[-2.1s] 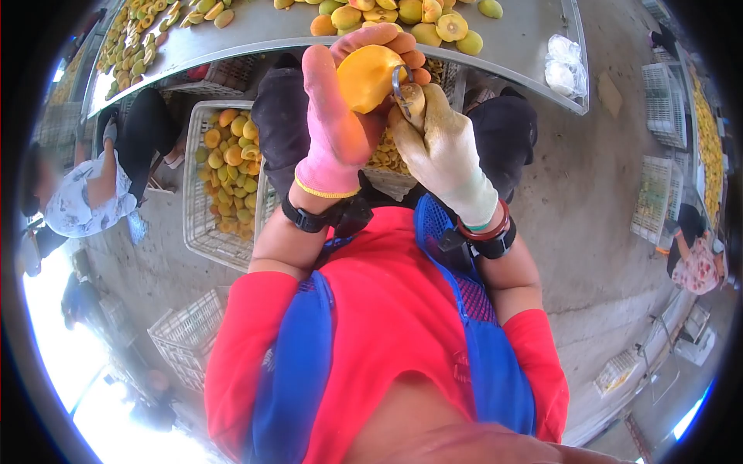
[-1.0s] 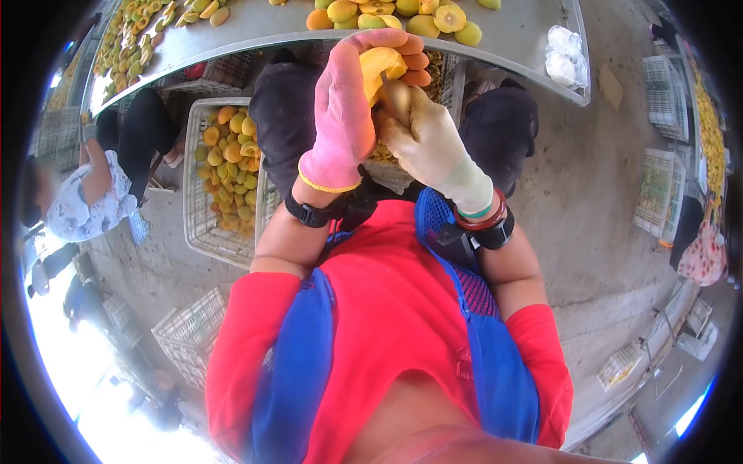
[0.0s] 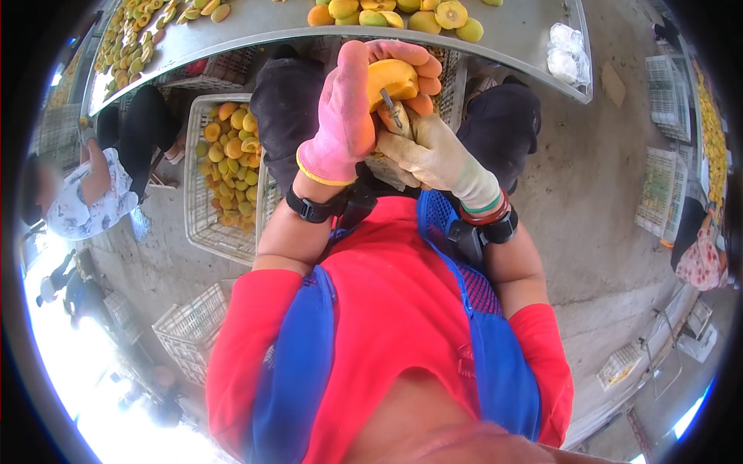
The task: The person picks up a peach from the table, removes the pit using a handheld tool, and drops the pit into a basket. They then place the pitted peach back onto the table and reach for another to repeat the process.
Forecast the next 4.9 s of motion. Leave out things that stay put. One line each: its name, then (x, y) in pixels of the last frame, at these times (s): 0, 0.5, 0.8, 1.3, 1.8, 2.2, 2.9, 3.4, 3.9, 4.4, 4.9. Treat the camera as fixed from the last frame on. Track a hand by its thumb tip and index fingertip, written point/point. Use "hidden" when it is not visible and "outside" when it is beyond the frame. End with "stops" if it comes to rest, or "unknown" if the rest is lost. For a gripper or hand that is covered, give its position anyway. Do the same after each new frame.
loop-blade pitting tool with wooden handle: (395, 117) (398, 126) (398, 122) (383, 180) hidden hidden (321, 261) (284, 317) (280, 339) (300, 356) (378, 89)
peeled yellow peach half: (391, 82) (399, 88) (397, 79) (337, 92) (302, 434) (295, 340) (322, 69) (364, 64) (388, 63) (356, 48) (326, 51)
left hand: (337, 43)/(419, 60) (337, 52)/(429, 63) (321, 52)/(421, 47) (234, 173)/(350, 9) (217, 400)/(202, 409) (224, 354)/(214, 241) (187, 77)/outside (268, 34)/outside (303, 26)/(410, 1) (279, 23)/outside (261, 28)/(336, 4)
right hand: (379, 135)/(389, 148) (386, 149)/(397, 167) (383, 147)/(380, 155) (379, 209)/(361, 155) (354, 281)/(362, 250) (324, 301)/(375, 278) (335, 254)/(351, 236) (330, 292)/(329, 261) (343, 291)/(336, 223) (350, 311)/(351, 274) (368, 111)/(382, 102)

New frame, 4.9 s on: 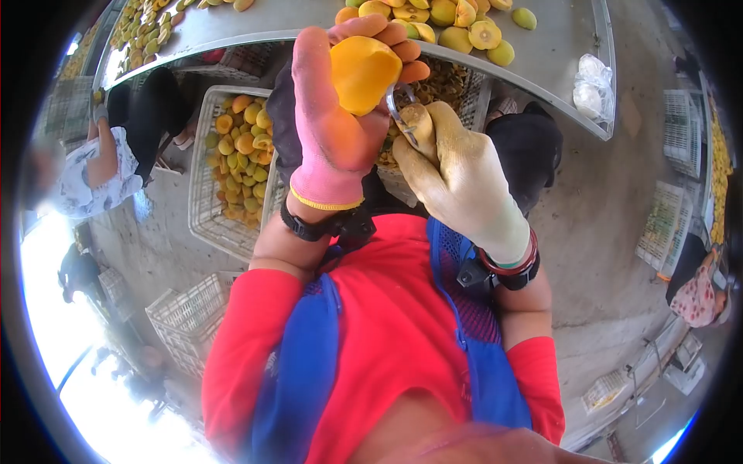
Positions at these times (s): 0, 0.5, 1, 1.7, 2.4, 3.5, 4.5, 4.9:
loop-blade pitting tool with wooden handle: (413, 122) (418, 119) (419, 130) (418, 160) (427, 146) (411, 139) (412, 157) (432, 141)
peeled yellow peach half: (363, 74) (386, 103) (400, 111) (407, 129) (392, 116) (396, 101) (398, 91) (365, 76)
left hand: (293, 38)/(379, 20) (306, 64)/(405, 46) (324, 77)/(423, 54) (312, 111)/(444, 88) (282, 68)/(421, 59) (315, 59)/(425, 70) (348, 51)/(414, 53) (310, 48)/(376, 39)
right hand: (401, 145)/(416, 137) (404, 137)/(422, 123) (404, 152)/(418, 141) (398, 187)/(413, 206) (409, 168)/(424, 153) (400, 158)/(412, 140) (404, 176)/(401, 156) (411, 165)/(417, 160)

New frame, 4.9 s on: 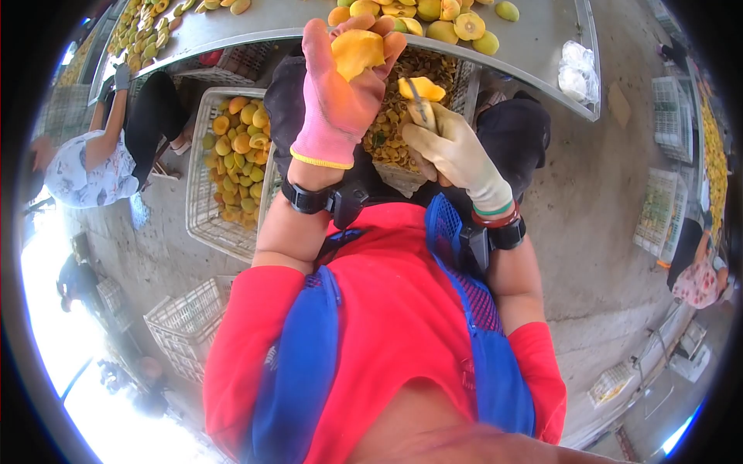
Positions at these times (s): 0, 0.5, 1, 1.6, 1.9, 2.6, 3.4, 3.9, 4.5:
loop-blade pitting tool with wooden handle: (421, 113) (420, 95) (411, 105) (413, 116) (416, 102) (415, 92) (409, 106) (409, 112) (401, 130)
peeled yellow peach half: (358, 53) (380, 67) (376, 70) (362, 60) (368, 63) (395, 74) (403, 80) (405, 86) (403, 88)
left hand: (308, 29)/(367, 21) (359, 30)/(401, 36) (354, 35)/(396, 46) (313, 33)/(380, 33) (321, 33)/(389, 33) (345, 44)/(420, 50) (348, 42)/(434, 67) (356, 48)/(442, 88) (342, 46)/(438, 81)
right hand: (403, 135)/(408, 132) (406, 116)/(414, 100) (399, 124)/(404, 112) (398, 122)/(394, 128) (396, 119)/(403, 115) (398, 107)/(405, 85) (394, 125)/(389, 123) (395, 136)/(397, 141) (383, 147)/(389, 150)

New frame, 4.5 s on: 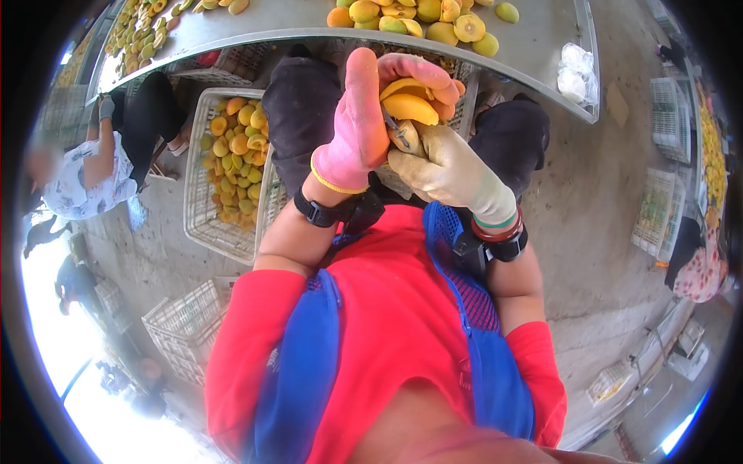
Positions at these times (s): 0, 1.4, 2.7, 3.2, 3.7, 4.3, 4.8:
loop-blade pitting tool with wooden handle: (403, 135) hidden (258, 366) (323, 313) (315, 276) (348, 249) (358, 203)
large yellow-orange peach half: hidden hidden hidden hidden hidden (421, 20) (392, 28)
left hand: (346, 50)/(441, 86) (197, 420)/(202, 428) (408, 31)/(410, 20) (403, 27)/(419, 19) (409, 29)/(422, 22) (407, 6)/(414, 6) (383, 24)/(394, 21)
right hand: (385, 152)/(391, 155) (367, 328)/(404, 299) (362, 310)/(349, 268) (368, 267)/(419, 240) (371, 233)/(409, 219) (382, 216)/(431, 202) (377, 227)/(379, 196)

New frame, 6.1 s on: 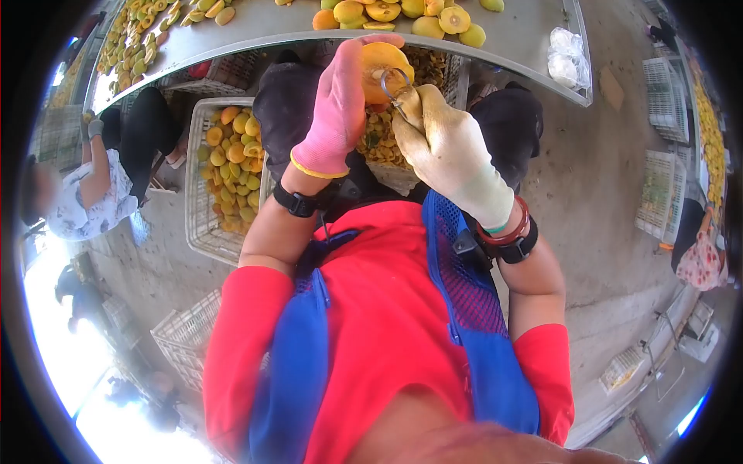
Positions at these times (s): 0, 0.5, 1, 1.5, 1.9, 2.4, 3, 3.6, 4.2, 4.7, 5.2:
loop-blade pitting tool with wooden handle: (405, 101) (413, 101) (412, 106) (412, 110) (412, 119) (407, 130) (402, 108) (405, 112) (398, 97) (400, 100) (398, 115)
large yellow-orange peach half: (384, 72) (403, 74) (409, 77) (408, 81) (416, 90) (417, 107) hidden hidden hidden hidden hidden
small yellow peach half: (348, 12) (348, 12) (348, 12) (348, 12) (348, 12) (348, 12) (348, 12) (347, 23) (345, 43) (392, 67) (400, 80)
left hand: (382, 65)/(386, 48) (366, 54)/(404, 41) (387, 56)/(412, 47) (395, 65)/(414, 52) (400, 72)/(428, 69) (410, 80)/(438, 89) (207, 119)/(204, 120) (361, 8)/outside (323, 21)/(361, 25) (370, 52)/(404, 53) (371, 53)/(413, 65)
right hand: (399, 122)/(412, 113) (397, 115)/(404, 107) (393, 126)/(407, 137) (393, 126)/(405, 141) (395, 133)/(406, 147) (406, 137)/(408, 164) (390, 119)/(394, 122) (393, 128)/(402, 124) (392, 110)/(398, 103) (390, 114)/(400, 106) (380, 131)/(389, 136)

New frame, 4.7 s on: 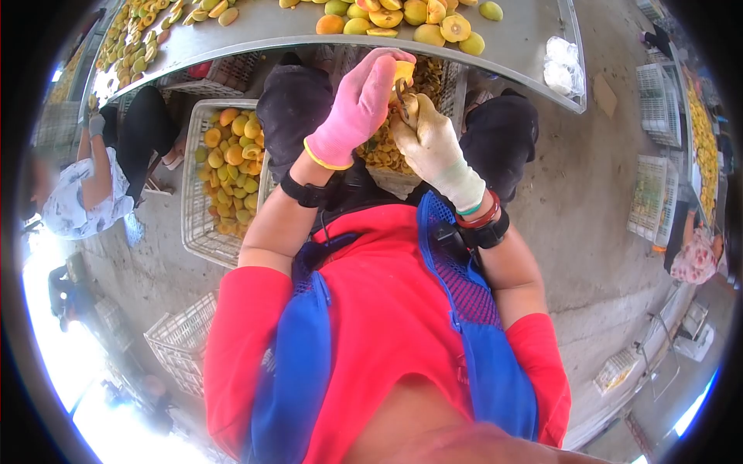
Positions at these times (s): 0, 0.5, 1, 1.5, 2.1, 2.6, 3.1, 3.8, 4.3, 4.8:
loop-blade pitting tool with wooden handle: (405, 106) (404, 121) (397, 144) (397, 137) (412, 120) (420, 126) (420, 124) (409, 103) (411, 114) (405, 137)
small yellow peach half: (401, 74) (408, 87) (405, 118) (396, 102) hidden hidden hidden hidden hidden hidden
orange peach half: (330, 26) (330, 26) (330, 26) (330, 26) (330, 26) (326, 16) (321, 6) (380, 78) (403, 86) (414, 105)
left hand: (382, 60)/(410, 61) (383, 60)/(419, 73) (410, 105)/(411, 110) (375, 58)/(407, 91) (212, 101)/(200, 107) (337, 29)/(327, 24) (335, 10)/(309, 3) (357, 45)/(395, 50) (378, 61)/(413, 62) (396, 76)/(432, 86)
right hand: (395, 119)/(405, 111) (387, 135)/(394, 140) (387, 160)/(398, 168) (381, 155)/(389, 156) (409, 140)/(411, 139) (414, 144)/(414, 143) (413, 143)/(415, 143) (401, 124)/(399, 119) (398, 129)/(403, 125) (390, 154)/(392, 161)

